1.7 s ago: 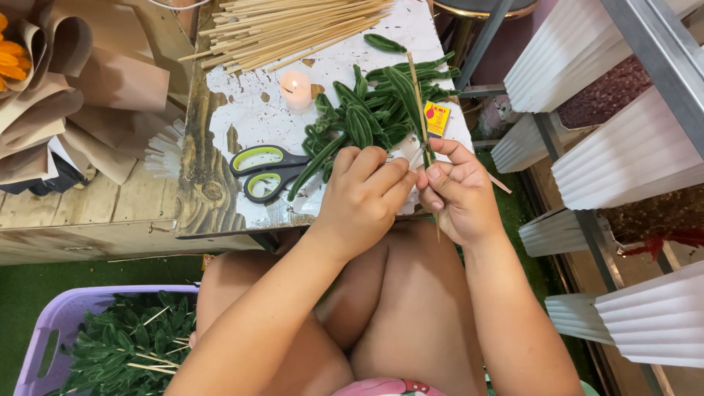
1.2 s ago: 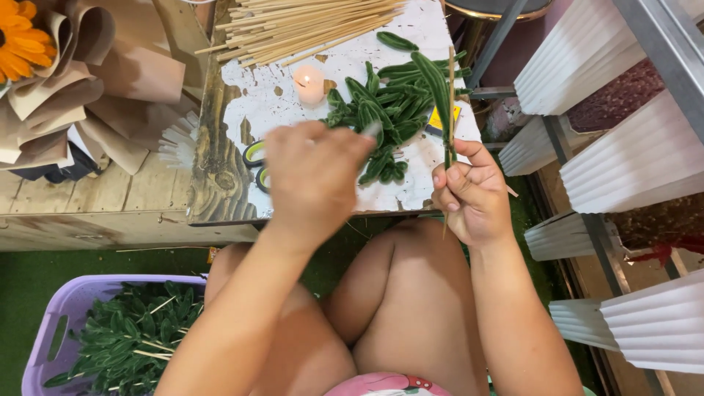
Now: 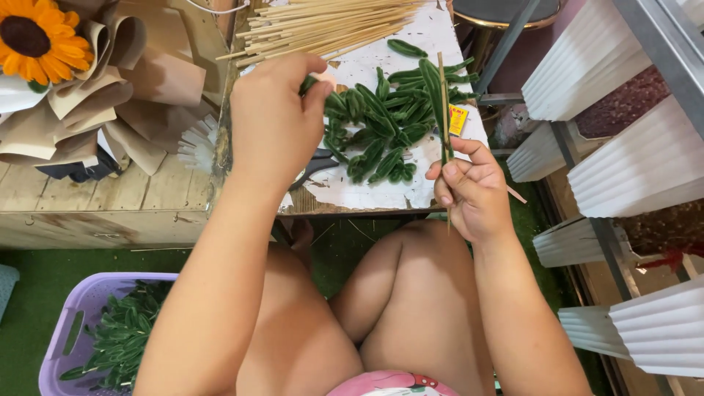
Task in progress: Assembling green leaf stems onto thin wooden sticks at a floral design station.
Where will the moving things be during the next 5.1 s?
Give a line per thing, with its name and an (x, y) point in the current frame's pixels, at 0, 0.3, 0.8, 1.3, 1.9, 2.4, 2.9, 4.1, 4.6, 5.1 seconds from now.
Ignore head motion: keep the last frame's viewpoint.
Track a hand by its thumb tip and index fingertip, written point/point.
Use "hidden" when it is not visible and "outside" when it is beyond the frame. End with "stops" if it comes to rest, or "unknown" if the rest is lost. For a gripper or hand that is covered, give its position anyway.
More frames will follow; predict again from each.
thin wooden stick: (445, 140) (447, 139) (431, 161) (398, 154) (394, 160) (396, 170) hidden hidden hidden hidden
long green chenille leaf: (435, 93) (437, 95) (423, 121) (413, 126) (425, 130) (420, 134) (360, 142) (307, 178) (311, 201) (324, 188)
long green chenille leaf: (317, 92) (380, 78) (395, 172) (399, 175) (394, 181) (387, 185) hidden (270, 205) (274, 230) (284, 216)
left hand: (322, 86)/(320, 68) (367, 55)/(379, 40) (367, 142)/(370, 131) (371, 143)/(380, 145) (349, 154)/(372, 167) (360, 169)/(374, 146) (385, 197)/(390, 216) (358, 230)/(359, 233) (359, 239)/(361, 253) (365, 245)/(367, 252)
right hand: (448, 168)/(452, 145) (448, 164)/(451, 141) (466, 189)/(443, 174) (426, 220)/(440, 195) (425, 216)/(444, 207) (426, 213)/(442, 209) (417, 227)/(429, 226) (373, 255)/(388, 219) (398, 249)/(395, 248) (395, 254)/(392, 247)

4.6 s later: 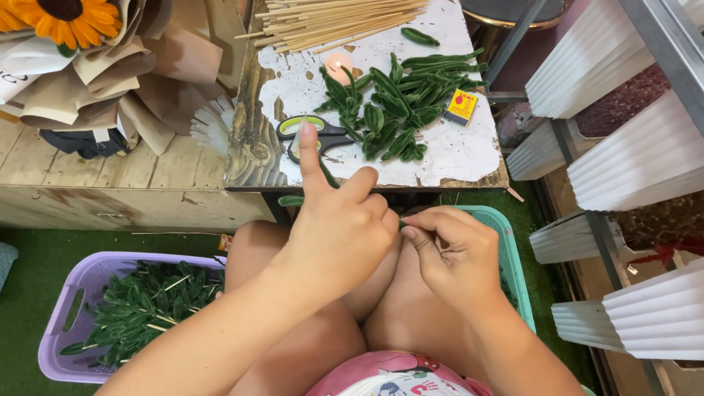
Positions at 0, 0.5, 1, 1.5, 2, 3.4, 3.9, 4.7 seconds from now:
long green chenille leaf: (328, 176) (339, 165) (350, 155) (372, 177) hidden hidden hidden (367, 157)
long green chenille leaf: (292, 201) (300, 191) (311, 174) (321, 178) (293, 212) (298, 198) (297, 198) (322, 169)
left hand: (373, 213)/(375, 227) (377, 222)/(379, 229) (382, 227)/(385, 228) (409, 230)/(389, 248) (380, 223)/(381, 228) (380, 235)/(375, 246) (381, 242)/(376, 257) (394, 241)/(382, 255)
right hand: (409, 226)/(406, 225) (405, 233)/(402, 226) (391, 248)/(390, 213) (412, 248)/(411, 264) (407, 255)/(404, 239) (388, 259)/(383, 244) (396, 259)/(390, 267) (413, 269)/(414, 285)

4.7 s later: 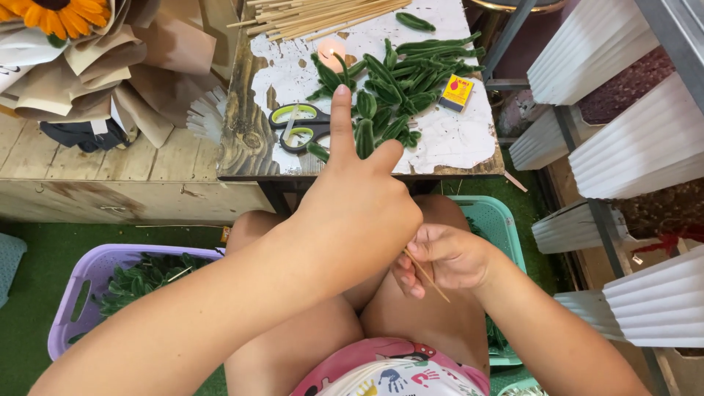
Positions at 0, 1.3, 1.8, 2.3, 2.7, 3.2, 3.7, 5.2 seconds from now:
thin wooden stick: (424, 274) hidden hidden hidden hidden hidden (155, 292) hidden
long green chenille leaf: (364, 139) (329, 148) (330, 152) (331, 155) hidden hidden hidden hidden
long green chenille leaf: (319, 152) (301, 186) (309, 173) (301, 196) (276, 243) (228, 367) hidden hidden
left hand: (390, 222)/(379, 236) (384, 211)/(383, 227) (392, 219)/(386, 235) (388, 217)/(386, 234) (358, 259)/(355, 265) (303, 339)/(300, 339) (79, 318)/(102, 300) (359, 103)/(376, 95)
right hand: (411, 251)/(413, 267) (406, 223)/(416, 242) (408, 239)/(393, 254) (406, 234)/(404, 247) (386, 263)/(407, 277) (315, 337)/(310, 337) (383, 250)/(375, 222) (395, 108)/(399, 88)

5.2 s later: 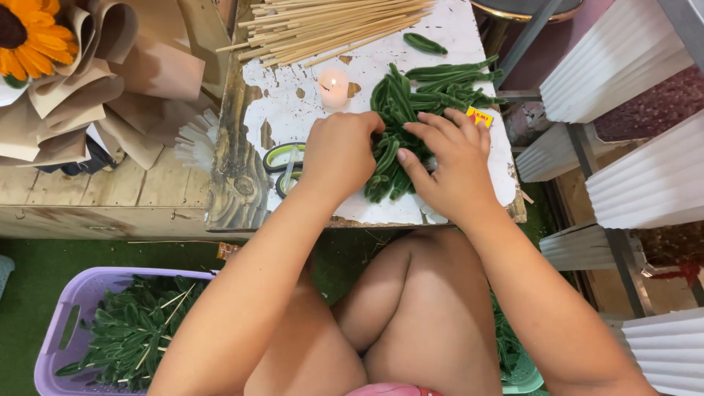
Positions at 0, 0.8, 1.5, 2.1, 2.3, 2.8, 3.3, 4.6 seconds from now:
long green chenille leaf: hidden hidden (395, 120) (420, 125) (451, 105) (463, 102) (557, 115) (437, 96)
left hand: (363, 143)/(381, 132) (386, 76)/(392, 89) (357, 80)/(391, 96) (329, 58)/(344, 32) (273, 8)/(269, 13) (264, 59)/(270, 52) (271, 50)/(285, 24) (287, 169)/(282, 165)
right hand: (404, 150)/(408, 126) (419, 149)/(418, 134) (424, 158)/(418, 141) (439, 181)/(437, 183) (447, 169)/(445, 171) (438, 174)/(444, 165) (507, 179)/(509, 161) (450, 160)/(444, 156)

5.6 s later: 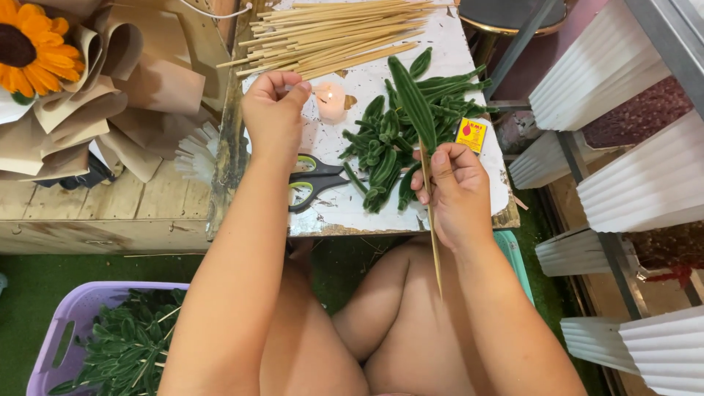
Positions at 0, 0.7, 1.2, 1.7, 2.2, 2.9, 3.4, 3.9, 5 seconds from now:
short clear glue stick: (316, 89) (297, 80) hidden hidden hidden hidden hidden (295, 101) (296, 104)
long green chenille leaf: (412, 103) (428, 96) (427, 95) (595, 160) (636, 209) (571, 184) (435, 88) (407, 95) (408, 93)
thin wooden stick: (431, 220) (430, 213) (433, 221) (526, 275) (563, 296) (524, 298) (444, 228) (430, 233) (429, 231)
lit pink candle: (330, 102) (330, 102) (339, 85) (503, 24) (448, 49) (369, 87) (315, 127) stops
left hand: (304, 83)/(300, 83) (297, 96)/(298, 66) (355, 100)/(303, 23) (483, 28)/(511, 7) (507, 56)/(529, 42) (371, 108)/(333, 16) (321, 143)/(281, 55) (270, 74)/(290, 79) (299, 88)/(304, 88)
right hand: (438, 153)/(438, 156) (440, 150)/(442, 155) (438, 151)/(439, 155) (567, 230)/(572, 218) (609, 262)/(609, 263) (564, 250)/(558, 248) (450, 143)/(447, 147) (429, 138)/(428, 142) (433, 136)/(434, 137)

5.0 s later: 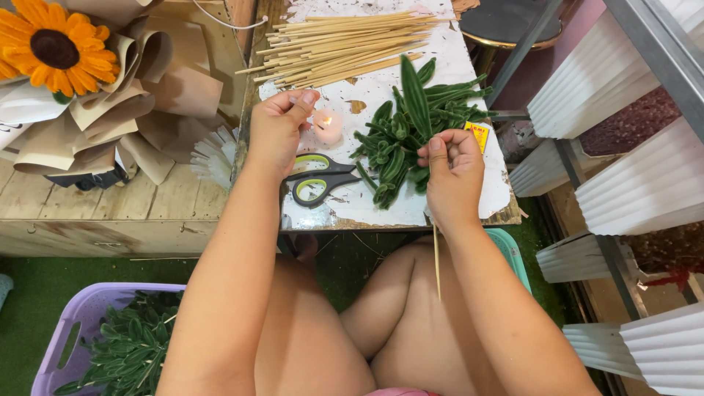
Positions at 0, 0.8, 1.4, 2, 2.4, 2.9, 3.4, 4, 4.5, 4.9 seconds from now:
short clear glue stick: (308, 108) (309, 109) (309, 108) (308, 108) (310, 109) (310, 111) (314, 90) (422, 184) (424, 200) hidden
long green chenille leaf: (415, 98) (431, 87) (428, 89) (416, 90) (414, 89) (413, 90) (423, 113) (436, 197) (435, 201) (441, 214)
thin wooden stick: (435, 229) (434, 221) (433, 222) (434, 222) (433, 222) (433, 222) (433, 220) (441, 212) stops
left hand: (313, 92)/(316, 93) (313, 93)/(317, 93) (313, 93)/(316, 91) (313, 94)/(316, 93) (313, 95)/(316, 92) (312, 96)/(315, 92) (317, 83)/(312, 68) (437, 179)/(438, 162) (433, 198)/(443, 179) (433, 206)/(453, 190)
right hand: (438, 138)/(439, 139) (419, 148)/(427, 126) (420, 148)/(428, 127) (419, 147)/(423, 134) (421, 143)/(421, 137) (421, 143)/(421, 139) (433, 153)/(435, 160) (444, 217)/(444, 219) (447, 222)/(449, 221) (443, 226)/(448, 225)

